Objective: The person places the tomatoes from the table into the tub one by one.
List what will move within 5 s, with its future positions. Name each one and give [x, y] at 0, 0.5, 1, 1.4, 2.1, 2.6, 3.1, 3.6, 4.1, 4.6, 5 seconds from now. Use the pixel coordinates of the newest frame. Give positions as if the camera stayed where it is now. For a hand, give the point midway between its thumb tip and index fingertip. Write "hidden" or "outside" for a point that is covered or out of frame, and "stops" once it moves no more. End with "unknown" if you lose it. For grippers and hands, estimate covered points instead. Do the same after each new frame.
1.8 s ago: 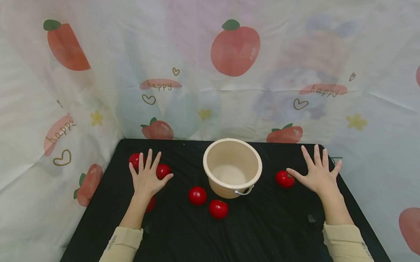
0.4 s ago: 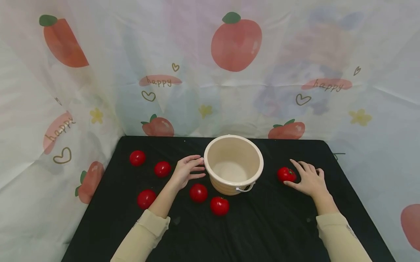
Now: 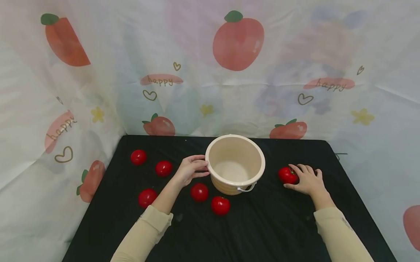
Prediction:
red tomato: [287, 175] [288, 175] [287, 170] [277, 150] [236, 153] [225, 160] [223, 167] [223, 170] [224, 170] [228, 169] [228, 169]
right hand: [294, 175] [293, 176] [294, 169] [284, 151] [243, 152] [232, 160] [230, 166] [232, 170] [232, 170] [233, 165] [238, 155]

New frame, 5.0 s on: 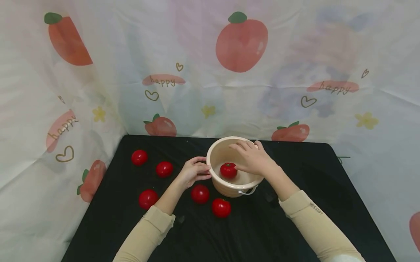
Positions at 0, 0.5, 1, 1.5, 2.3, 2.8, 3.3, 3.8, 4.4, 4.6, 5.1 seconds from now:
red tomato: [200, 194] [200, 194] [200, 194] [200, 194] [200, 194] [200, 194] [201, 194] [200, 188] [196, 159] [205, 158] [228, 161]
left hand: [217, 162] [217, 162] [216, 162] [217, 162] [212, 169] [210, 190] [209, 194] [208, 187] [205, 159] [213, 157] [236, 159]
right hand: [239, 157] [269, 149] [275, 154] [271, 159] stops

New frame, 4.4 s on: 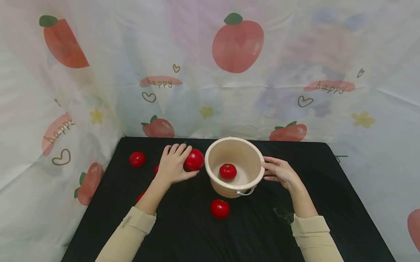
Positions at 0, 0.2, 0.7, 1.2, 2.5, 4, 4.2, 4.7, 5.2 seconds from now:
red tomato: [194, 160] [203, 159] [226, 162] [240, 166] [242, 178] [239, 176] stops
left hand: [203, 160] [211, 158] [234, 160] [249, 165] [251, 176] [235, 198] [234, 204] [230, 208] [227, 207]

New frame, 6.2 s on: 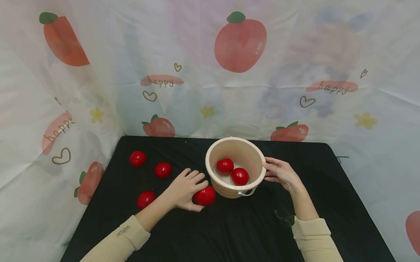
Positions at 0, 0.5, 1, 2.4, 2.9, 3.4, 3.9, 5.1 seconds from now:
red tomato: [205, 196] [220, 173] [231, 167] [230, 180] stops
left hand: [213, 194] [227, 172] [239, 166] [236, 176] [242, 175] [241, 160] [202, 166] [157, 199]

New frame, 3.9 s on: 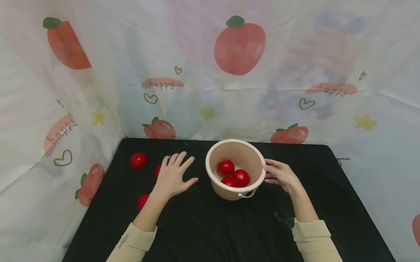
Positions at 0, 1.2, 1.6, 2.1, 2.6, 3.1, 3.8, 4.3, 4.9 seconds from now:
red tomato: [144, 201] [144, 201] [148, 202] [148, 203] [157, 184] [194, 158] [233, 158] [240, 164] [240, 165]
left hand: [202, 168] [158, 201] [159, 201] [159, 201] [168, 182] [203, 157] [242, 158] [249, 165] [248, 165]

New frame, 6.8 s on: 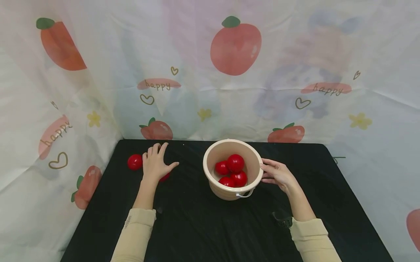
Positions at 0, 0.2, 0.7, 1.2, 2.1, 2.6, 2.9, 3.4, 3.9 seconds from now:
red tomato: [165, 176] [165, 176] [165, 176] [161, 173] [175, 155] [201, 144] [214, 150] [225, 163] [224, 169]
left hand: [180, 152] [174, 160] [169, 173] [170, 172] [183, 154] [208, 143] [221, 149] [232, 161] [231, 167]

